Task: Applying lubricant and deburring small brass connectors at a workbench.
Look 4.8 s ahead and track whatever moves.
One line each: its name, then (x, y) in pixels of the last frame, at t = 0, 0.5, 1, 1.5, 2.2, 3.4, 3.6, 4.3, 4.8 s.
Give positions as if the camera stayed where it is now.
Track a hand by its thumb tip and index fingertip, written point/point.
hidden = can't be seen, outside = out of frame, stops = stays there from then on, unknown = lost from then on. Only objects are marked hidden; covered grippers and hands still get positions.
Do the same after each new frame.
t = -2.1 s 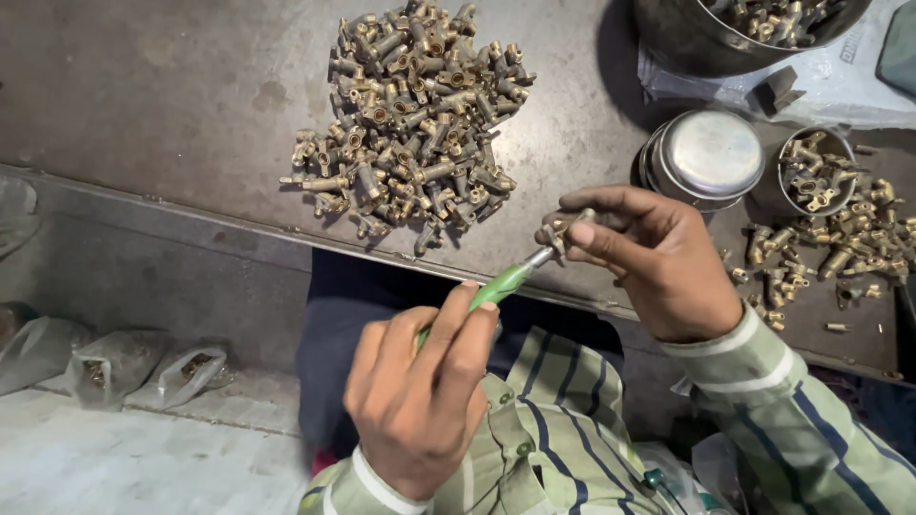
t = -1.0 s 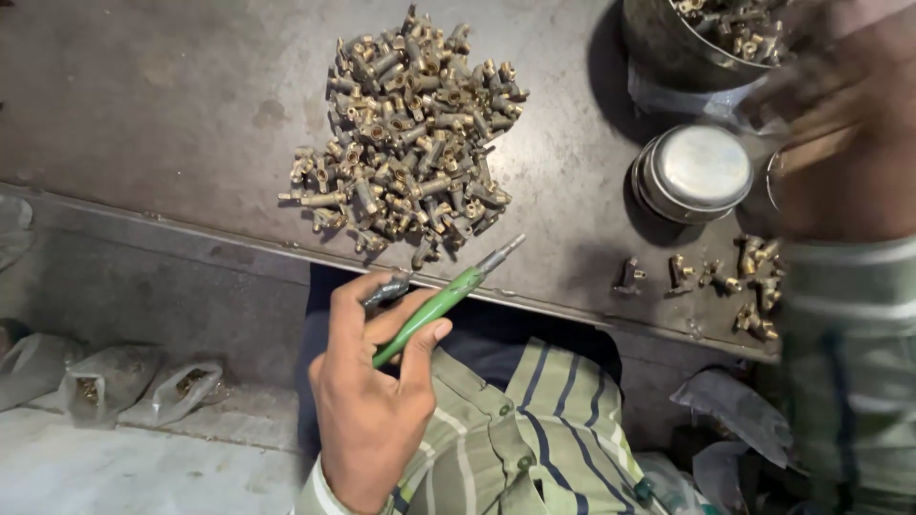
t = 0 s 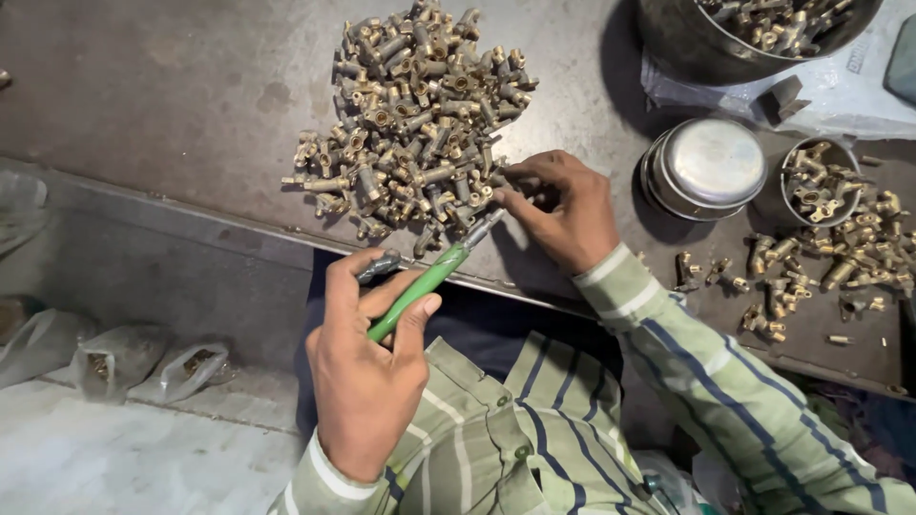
green-handled tool: (434, 276) (486, 281) (482, 308) (433, 341) (521, 301) (661, 368) (663, 369) (489, 282) (512, 305)
small brass connector: (524, 187) (558, 229) (537, 251) (473, 295) (570, 312) hidden hidden (580, 257) (613, 247)
left hand: (423, 296)/(381, 252) (475, 298)/(451, 262) (458, 329)/(441, 280) (424, 354)/(396, 318) (520, 325)/(458, 259) (512, 327)/(546, 254) (495, 334)/(547, 261) (466, 308)/(443, 272) (477, 321)/(462, 272)
right hand: (501, 195)/(507, 172) (570, 242)/(559, 218) (546, 274)/(536, 244) (579, 224)/(557, 217) (537, 302)/(512, 290) (622, 307)/(572, 292) (622, 300)/(569, 290) (602, 240)/(568, 218) (629, 248)/(597, 205)

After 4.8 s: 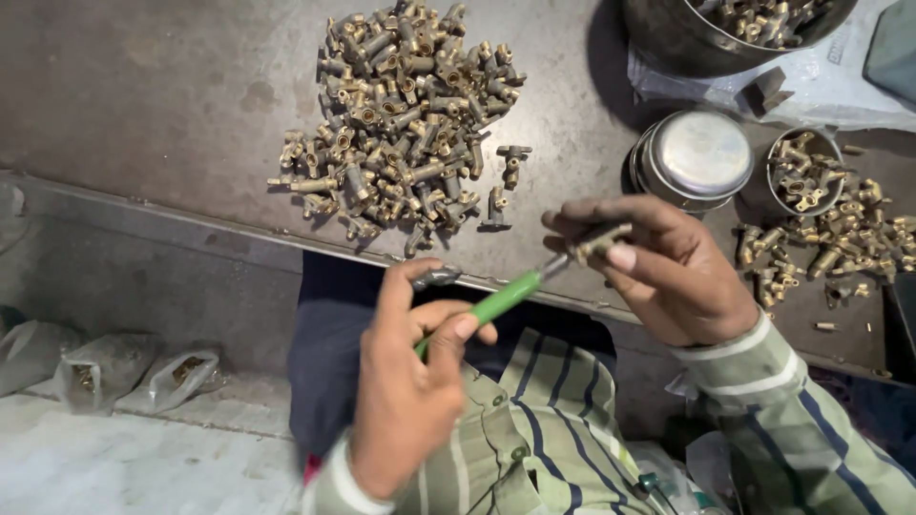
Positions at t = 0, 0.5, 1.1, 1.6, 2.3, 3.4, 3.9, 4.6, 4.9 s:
green-handled tool: (498, 303) (482, 298) (512, 305) (503, 306) (504, 309) (486, 302) (444, 291) (437, 295) (486, 290)
small brass connector: (597, 243) (575, 230) (581, 233) (603, 205) (663, 173) (601, 228) hidden hidden hidden
small brass connector: (497, 209) (497, 209) (497, 209) (497, 209) (497, 209) (497, 209) (497, 209) (519, 214) (545, 232)
left hand: (463, 320)/(447, 271) (455, 322)/(440, 279) (480, 321)/(478, 282) (492, 320)/(463, 270) (473, 329)/(459, 274) (474, 316)/(437, 256) (430, 308)/(390, 263) (424, 314)/(389, 270) (471, 320)/(462, 276)
right hand: (613, 244)/(581, 201) (607, 227)/(581, 201) (604, 227)/(584, 220) (640, 197)/(612, 190) (671, 193)/(647, 191) (621, 223)/(605, 210) (551, 191)/(545, 161) (532, 219)/(526, 196) (563, 230)/(555, 213)

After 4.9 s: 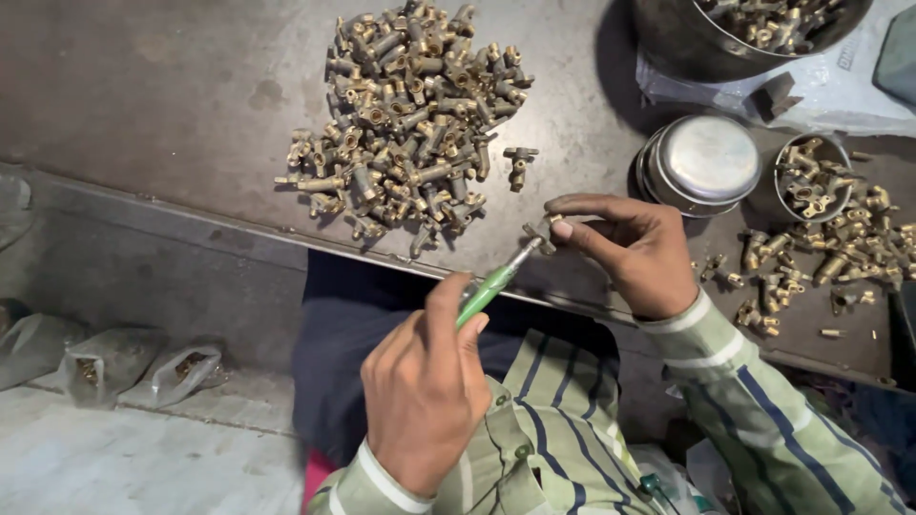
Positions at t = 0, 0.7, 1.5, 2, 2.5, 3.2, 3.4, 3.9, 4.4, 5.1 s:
green-handled tool: (487, 290) (420, 342) (547, 316) (647, 370) (645, 373) (552, 294) (488, 273) (506, 286) (490, 309) (500, 301)
small brass connector: (545, 232) (474, 291) (605, 289) (642, 312) (643, 321) (602, 257) (574, 240) (602, 221) (610, 237) (580, 233)
left hand: (471, 321)/(462, 276) (409, 360)/(391, 327) (512, 327)/(492, 262) (503, 332)/(523, 258) (476, 335)/(533, 255) (546, 346)/(479, 250) (466, 307)/(436, 267) (474, 311)/(461, 273) (446, 326)/(436, 282) (473, 320)/(459, 276)
right hand: (564, 231)/(556, 213) (565, 222)/(548, 214) (564, 289)/(534, 265) (593, 325)/(565, 282) (588, 333)/(560, 289) (547, 247)/(537, 239) (550, 243)/(533, 230) (626, 213)/(591, 185) (613, 236)/(592, 201) (596, 231)/(571, 198)

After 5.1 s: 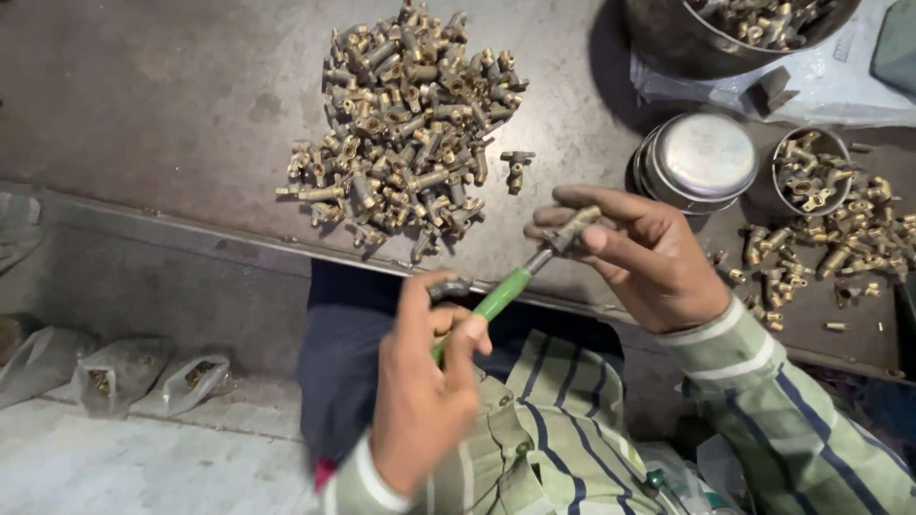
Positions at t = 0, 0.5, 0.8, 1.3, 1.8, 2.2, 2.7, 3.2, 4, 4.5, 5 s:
green-handled tool: (497, 300) (501, 313) (494, 317) (503, 310) (494, 296) (507, 309) (480, 308) (507, 317) (483, 309) (552, 242) (424, 292)
small brass connector: (572, 230) (578, 243) (591, 244) (580, 233) (579, 228) (594, 223) (576, 243) (589, 237) (565, 240) hidden hidden
small brass connector: (517, 169) (517, 169) (517, 169) (517, 169) (517, 169) (517, 169) (517, 169) (517, 169) (517, 169) (517, 169) (549, 194)
left hand: (470, 319)/(456, 276) (475, 329)/(462, 287) (482, 331)/(457, 283) (485, 330)/(472, 287) (488, 319)/(461, 268) (485, 322)/(476, 275) (468, 321)/(451, 276) (486, 326)/(483, 286) (469, 322)/(452, 269) (532, 272)/(512, 194) (416, 301)/(384, 255)
right hand: (592, 229)/(567, 196) (594, 249)/(571, 219) (598, 254)/(577, 229) (595, 240)/(577, 225) (596, 232)/(578, 230) (623, 217)/(598, 214) (589, 240)/(569, 230) (614, 229)/(595, 212) (601, 216)/(579, 203) (535, 175)/(557, 133) (560, 213)/(558, 174)

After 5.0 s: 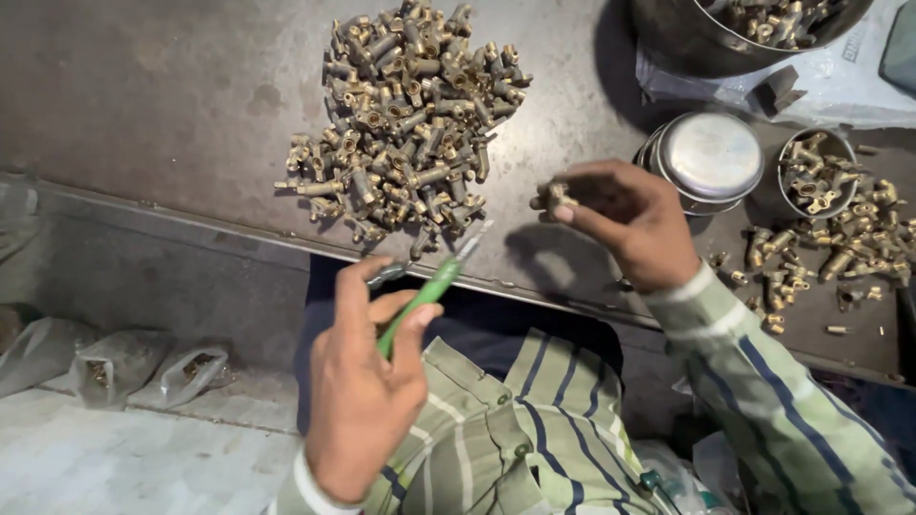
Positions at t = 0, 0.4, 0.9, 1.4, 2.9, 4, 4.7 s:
green-handled tool: (426, 298) (480, 297) (429, 311) (456, 301) (497, 323) (653, 371) (491, 285)
small brass connector: (554, 200) (564, 229) hidden hidden hidden hidden hidden
small brass connector: hidden hidden (485, 163) (542, 220) hidden hidden hidden
left hand: (418, 307)/(386, 261) (470, 317)/(455, 265) (419, 328)/(388, 280) (448, 317)/(419, 267) (488, 336)/(448, 276) (504, 344)/(541, 272) (470, 317)/(444, 276)
right hand: (564, 217)/(562, 178) (586, 243)/(565, 204) (486, 155)/(498, 149) (558, 238)/(546, 207) (573, 256)/(544, 249) (619, 313)/(573, 288) (564, 242)/(541, 230)

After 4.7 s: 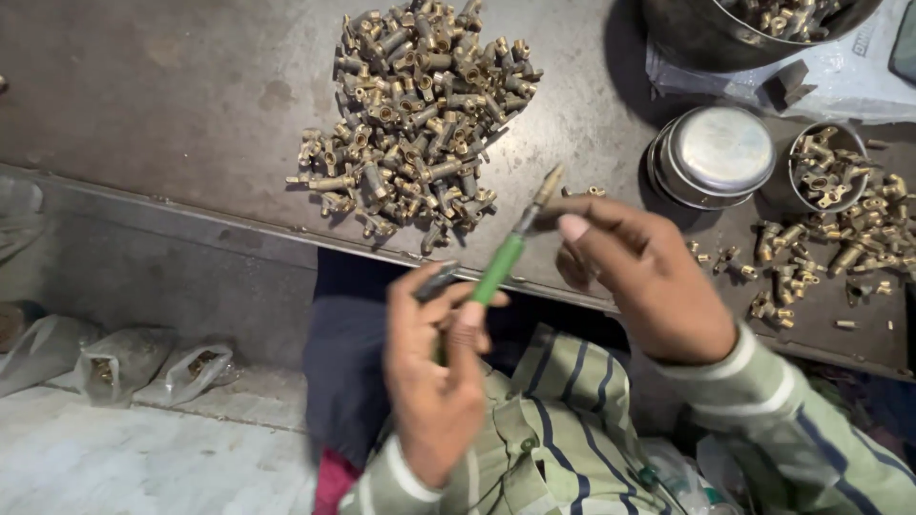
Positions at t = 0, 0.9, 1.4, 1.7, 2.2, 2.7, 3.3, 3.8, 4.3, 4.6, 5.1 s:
green-handled tool: (494, 275) (493, 303) (513, 309) (509, 300) (499, 304) (490, 288) (498, 314) (496, 321) (497, 311) (518, 310) (504, 289)
small brass connector: hidden (577, 240) (581, 230) (572, 227) (609, 193) (570, 236) (590, 250) (589, 251) (598, 237) (586, 230) (581, 226)
left hand: (473, 307)/(446, 266) (461, 319)/(446, 265) (485, 324)/(480, 289) (491, 321)/(481, 282) (491, 314)/(463, 266) (460, 316)/(461, 278) (477, 322)/(452, 257) (469, 333)/(456, 276) (509, 336)/(471, 265) (499, 331)/(491, 284) (499, 295)/(483, 259)
right hand: (567, 232)/(544, 220) (602, 234)/(584, 204) (602, 227)/(581, 202) (594, 222)/(576, 207) (637, 191)/(614, 171) (585, 236)/(569, 226) (613, 259)/(585, 235) (608, 250)/(592, 231) (616, 245)/(602, 220) (609, 230)/(593, 212) (607, 228)/(594, 211)

